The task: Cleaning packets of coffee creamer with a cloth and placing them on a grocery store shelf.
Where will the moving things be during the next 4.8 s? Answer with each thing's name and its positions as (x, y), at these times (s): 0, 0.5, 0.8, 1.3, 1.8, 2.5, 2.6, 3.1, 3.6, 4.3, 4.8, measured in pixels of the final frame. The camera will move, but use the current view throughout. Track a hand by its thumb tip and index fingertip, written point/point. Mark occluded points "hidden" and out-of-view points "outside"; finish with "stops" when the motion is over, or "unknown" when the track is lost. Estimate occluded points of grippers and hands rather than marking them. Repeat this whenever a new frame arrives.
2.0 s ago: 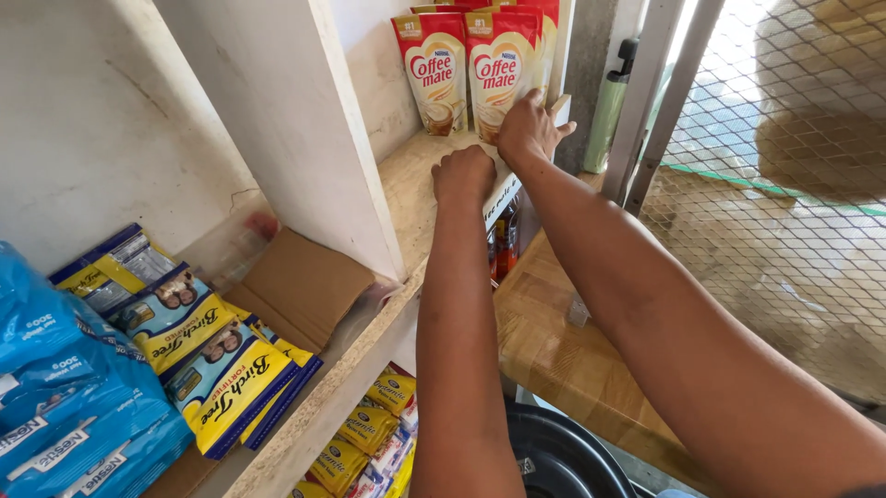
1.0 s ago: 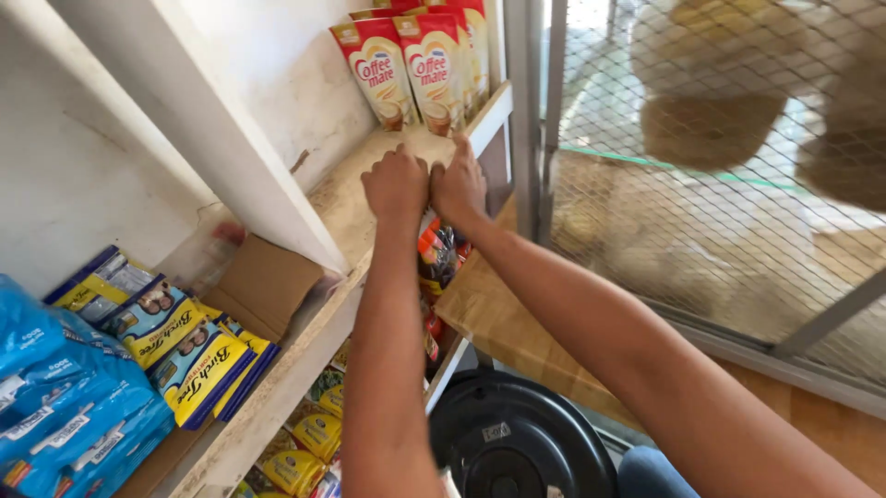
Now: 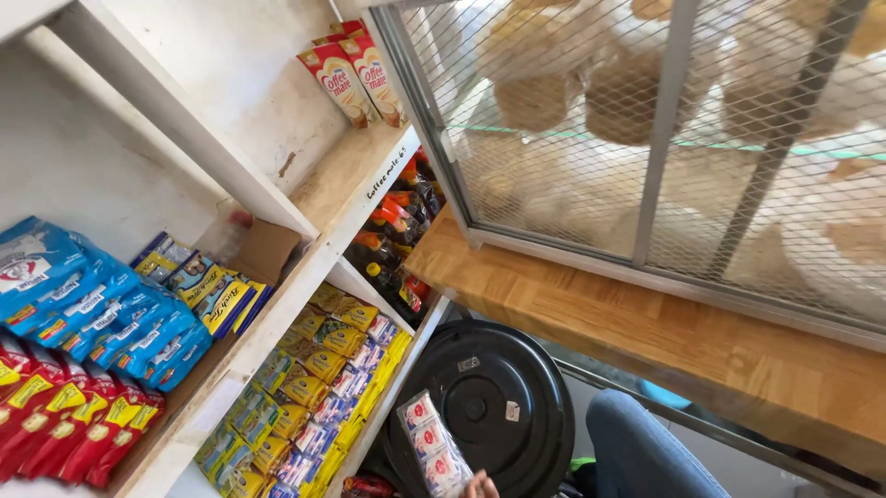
off-white cloth: hidden hidden hidden (491, 497) outside outside outside (480, 491) outside outside outside

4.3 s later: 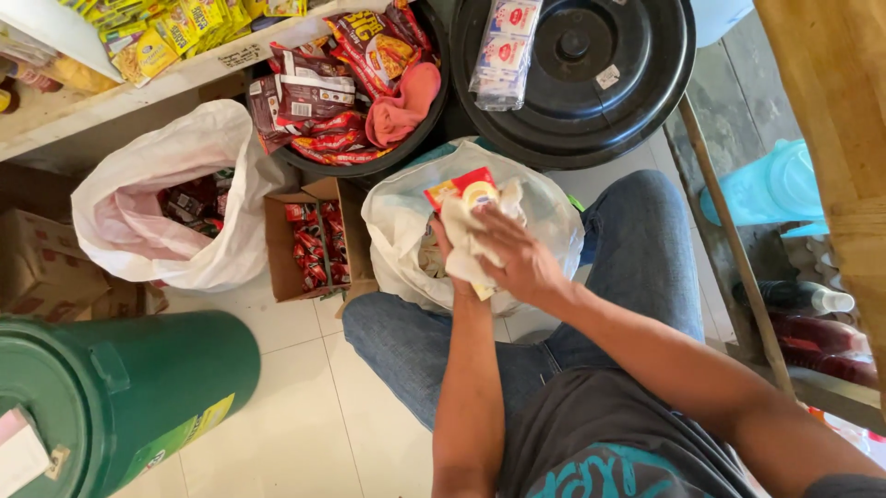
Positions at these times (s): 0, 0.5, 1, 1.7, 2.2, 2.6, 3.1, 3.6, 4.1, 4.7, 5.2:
red and cream Coffee-mate pouch: (468, 214) (476, 233) (501, 273) (499, 263) (518, 274) (529, 279) (536, 288) (530, 222) (501, 254) (477, 243) (487, 257)
off-white cloth: (478, 235) (483, 237) (478, 220) (496, 203) (505, 205) (551, 212) (567, 219) (565, 170) (512, 191) (475, 227) (482, 194)
left hand: (436, 221)/(473, 194) (450, 220)/(487, 199) (467, 225)/(495, 207) (454, 227)/(487, 203) (473, 224)/(505, 215) (488, 213)/(541, 210) (510, 221)/(558, 224) (511, 217)/(547, 205) (476, 223)/(501, 199) (455, 224)/(476, 201) (444, 227)/(474, 198)
right hand: (479, 253)/(474, 225) (489, 241)/(496, 210) (482, 233)/(479, 201) (498, 226)/(491, 199) (498, 223)/(502, 185) (539, 214)/(533, 199) (550, 222)/(543, 214) (564, 172)/(576, 165) (504, 214)/(504, 195) (472, 231)/(471, 209) (470, 217)/(469, 190)

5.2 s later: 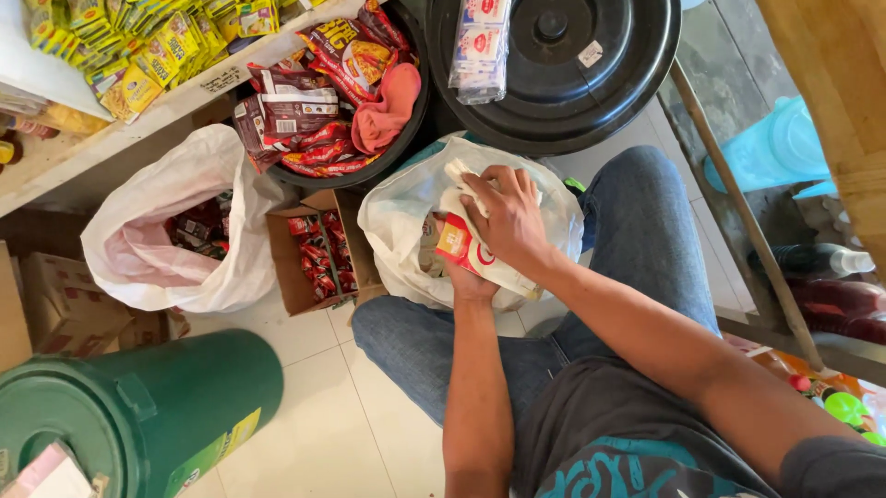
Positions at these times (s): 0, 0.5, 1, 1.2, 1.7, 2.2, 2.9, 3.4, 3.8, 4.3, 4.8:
red and cream Coffee-mate pouch: (480, 253) (460, 240) (483, 216) (480, 248) (481, 220) (478, 221) (513, 257) (499, 239) (507, 237) (481, 221) (476, 227)
off-white cloth: (468, 191) (450, 240) (456, 241) (466, 193) (457, 250) (453, 271) (492, 223) (503, 219) (501, 207) (480, 246) (474, 244)
left hand: (439, 227)/(466, 195) (431, 222)/(454, 188) (450, 209)/(472, 177) (439, 216)/(474, 183) (434, 214)/(472, 177) (422, 216)/(461, 174) (496, 223)/(516, 211) (487, 222)/(508, 207) (479, 217)/(508, 193) (470, 211)/(501, 190) (460, 219)/(488, 191)
right hand: (460, 215)/(457, 188) (449, 243)/(442, 217) (462, 237)/(452, 211) (466, 212)/(458, 188) (459, 243)/(452, 220) (457, 259)/(449, 240) (496, 224)/(494, 206) (499, 222)/(499, 208) (496, 220)/(488, 201) (491, 241)/(479, 218) (480, 245)/(468, 222)

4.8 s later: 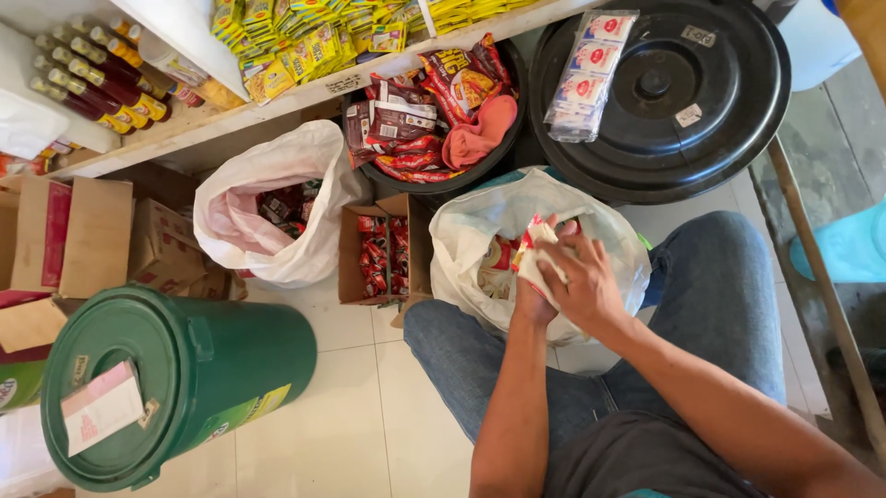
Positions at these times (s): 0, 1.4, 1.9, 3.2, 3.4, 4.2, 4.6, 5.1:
red and cream Coffee-mate pouch: (540, 252) (595, 291) (585, 294) (538, 268) (564, 277) (538, 248) (540, 248) (512, 250)
off-white cloth: (541, 260) (595, 229) (570, 236) (551, 276) (579, 245) (560, 246) (578, 247) (561, 239)
left hand: (527, 241)/(558, 222) (559, 248)/(608, 243) (549, 249)/(587, 241) (540, 261)/(565, 247) (552, 261)/(576, 250) (524, 255)/(554, 237) (521, 254)/(553, 234) (505, 251)/(532, 227)
right hand: (546, 263)/(541, 239) (590, 238)/(598, 224) (567, 249)/(568, 236) (552, 273)/(551, 266) (567, 251)/(566, 247) (559, 261)/(555, 250) (569, 259)/(569, 248) (563, 249)/(559, 234)

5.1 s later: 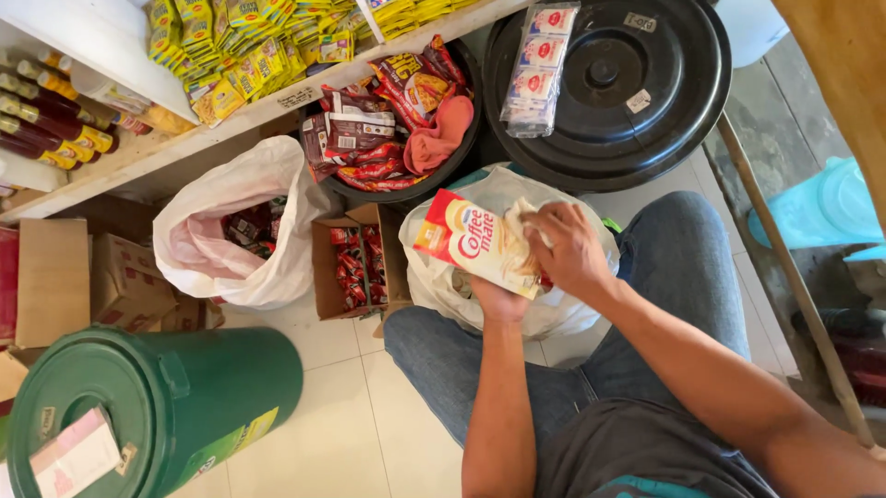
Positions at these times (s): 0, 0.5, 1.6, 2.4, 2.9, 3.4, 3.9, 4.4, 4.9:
red and cream Coffee-mate pouch: (478, 243) (492, 259) (448, 237) (455, 235) (457, 232) (462, 233) (470, 234) (467, 223) (466, 226)
off-white cloth: (523, 230) (523, 267) (551, 217) (507, 267) (546, 265) (550, 258) (552, 257) (559, 259) (576, 205)
left hand: (471, 246)/(495, 218) (493, 243)/(505, 208) (442, 237)/(466, 207) (456, 240)/(480, 208) (459, 241)/(473, 220) (471, 246)/(475, 224) (482, 250)/(472, 222) (497, 249)/(487, 222) (488, 244)/(481, 222)
right hand: (526, 239)/(521, 224) (519, 279)/(512, 261) (561, 210)/(556, 200) (506, 280)/(489, 261) (524, 252)/(520, 229) (532, 238)/(528, 227) (540, 228)/(530, 225) (541, 227)/(535, 228) (563, 205)/(572, 189)

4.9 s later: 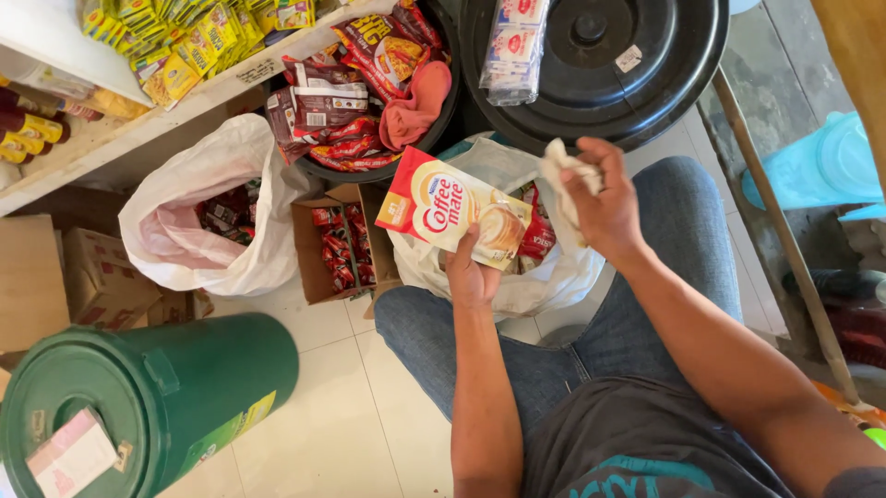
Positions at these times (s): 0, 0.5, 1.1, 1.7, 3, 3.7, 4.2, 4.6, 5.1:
red and cream Coffee-mate pouch: (454, 209) (467, 197) (467, 193) (516, 182) (507, 217) (481, 218) (511, 227) (499, 226) (494, 220)
off-white cloth: (569, 183) (514, 239) (512, 216) (535, 210) (521, 208) (498, 244) (493, 222) (501, 220) (505, 219)
left hand: (478, 227)/(470, 203) (494, 212)/(500, 201) (477, 213)/(494, 196) (497, 208)/(523, 187) (475, 219)/(508, 190) (470, 213)/(503, 181) (479, 220)/(509, 192) stops
right hand: (555, 183)/(564, 165) (509, 238)/(506, 222) (521, 214)/(519, 205) (535, 203)/(530, 189) (518, 205)/(513, 176) (497, 256)/(478, 229) stops

